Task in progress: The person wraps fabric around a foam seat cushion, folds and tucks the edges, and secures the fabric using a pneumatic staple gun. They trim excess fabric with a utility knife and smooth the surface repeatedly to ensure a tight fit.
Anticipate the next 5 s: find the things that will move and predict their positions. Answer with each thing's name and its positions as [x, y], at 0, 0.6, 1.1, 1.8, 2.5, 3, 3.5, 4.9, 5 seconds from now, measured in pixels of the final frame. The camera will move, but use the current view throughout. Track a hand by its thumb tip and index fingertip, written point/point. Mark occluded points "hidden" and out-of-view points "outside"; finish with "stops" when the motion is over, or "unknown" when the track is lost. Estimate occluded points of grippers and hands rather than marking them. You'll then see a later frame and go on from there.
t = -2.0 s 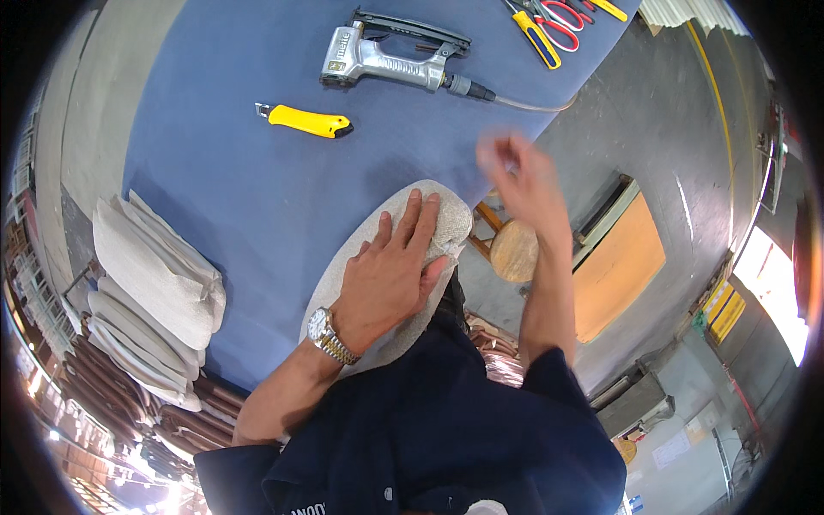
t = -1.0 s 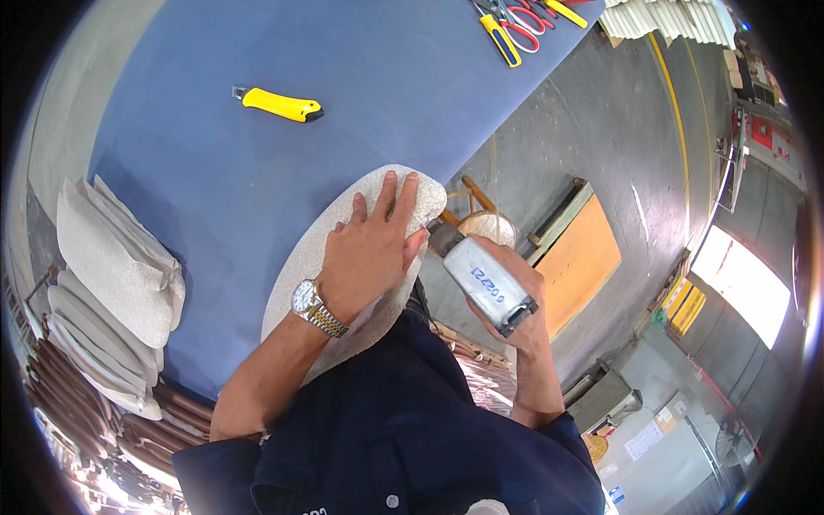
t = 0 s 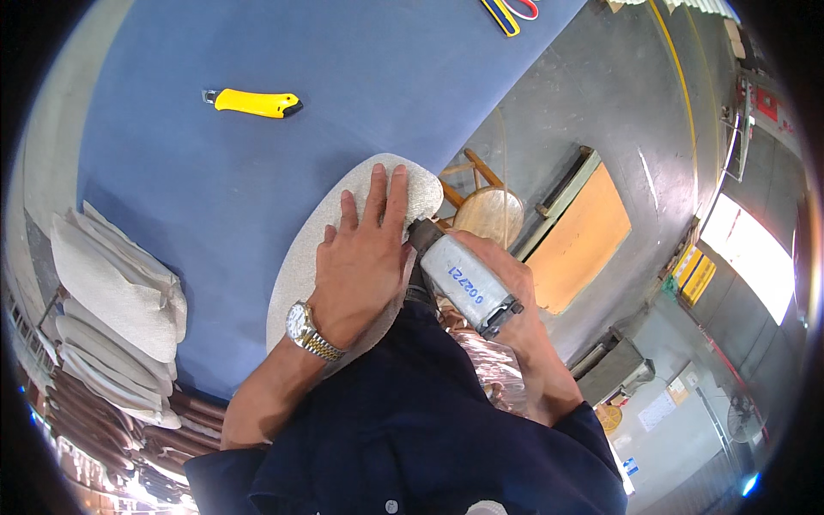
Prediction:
silver pneumatic staple gun: [463, 278] [460, 267] [444, 84] [464, 86] stops
beige fabric-covered seat cushion: [350, 257] [355, 274] [337, 278] [313, 223] [305, 249] [303, 260] stops
left hand: [393, 253]/[398, 168] [400, 245]/[396, 168] [374, 215]/[334, 173] [248, 248]/[238, 240] [273, 266]/[241, 242] [343, 303]/[317, 275] [334, 300]/[321, 284] [337, 303]/[315, 262] [335, 301]/[314, 261]
right hand: [448, 302]/[452, 233] [449, 290]/[454, 229] [434, 101]/[436, 62] [349, 260]/[362, 230] [357, 284]/[354, 288] [347, 289]/[345, 286] [347, 287]/[345, 288] [339, 287]/[337, 284] [339, 287]/[337, 284]

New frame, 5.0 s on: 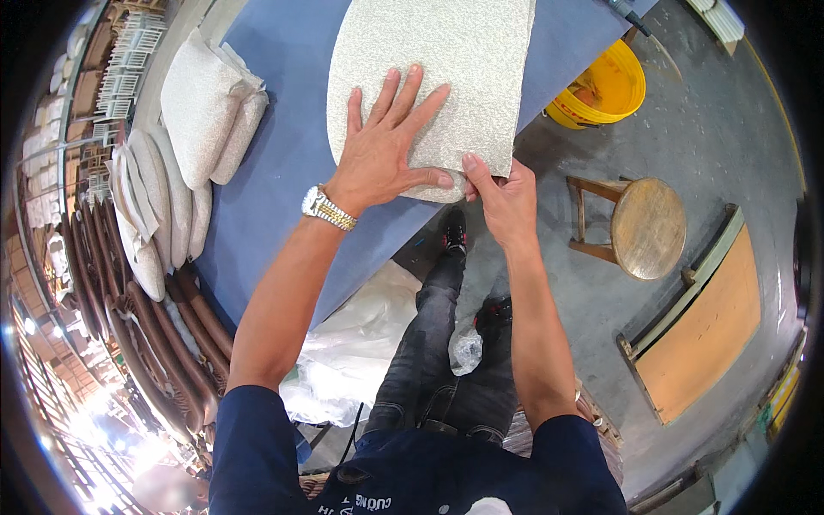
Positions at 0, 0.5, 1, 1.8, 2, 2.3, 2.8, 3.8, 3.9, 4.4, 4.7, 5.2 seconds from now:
beige fabric-covered seat cushion: [430, 82] [428, 81] [429, 84] [428, 83] [429, 83] [429, 80] [427, 79] [308, 42] [304, 34] [302, 49] [293, 52] [298, 43]
left hand: [450, 192]/[443, 89] [442, 181]/[428, 119] [444, 232]/[447, 188] [441, 214]/[446, 176] [437, 214]/[447, 178] [434, 214]/[449, 180] [434, 216]/[448, 183] [363, 168]/[310, 139] [374, 159]/[317, 128] [392, 155]/[326, 127] [383, 146]/[314, 125] [376, 151]/[317, 130]
right hand: [465, 155]/[462, 164] [472, 148]/[468, 161] [473, 150]/[470, 161] [467, 158]/[470, 168] [469, 161]/[473, 173] [472, 163]/[471, 175] [470, 163]/[471, 178] [305, 102]/[340, 133] [306, 74]/[340, 113] [306, 91]/[346, 124] [299, 91]/[336, 120] [301, 92]/[345, 119]

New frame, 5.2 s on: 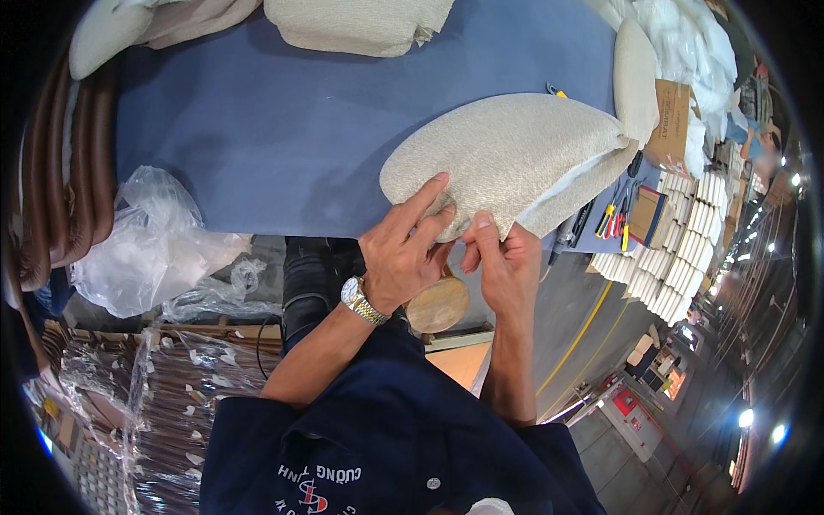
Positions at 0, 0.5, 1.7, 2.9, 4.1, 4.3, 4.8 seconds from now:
silver pneumatic staple gun: [572, 224] [572, 224] [572, 224] [572, 224] [590, 221] [577, 286] [490, 277]
beige fabric-covered seat cushion: [506, 162] [513, 158] [499, 139] [497, 141] [508, 152] [508, 155] [503, 157]
left hand: [440, 239]/[448, 213] [429, 232]/[452, 195] [398, 212]/[406, 172] [428, 207]/[404, 146] [425, 210]/[411, 156] [436, 217]/[422, 161] [414, 231]/[423, 161]
right hand: [480, 212]/[465, 238] [468, 213]/[453, 236] [416, 200]/[407, 203] [423, 217]/[413, 206] [583, 225]/[589, 227] [549, 300]/[553, 291] [463, 309]/[471, 272]

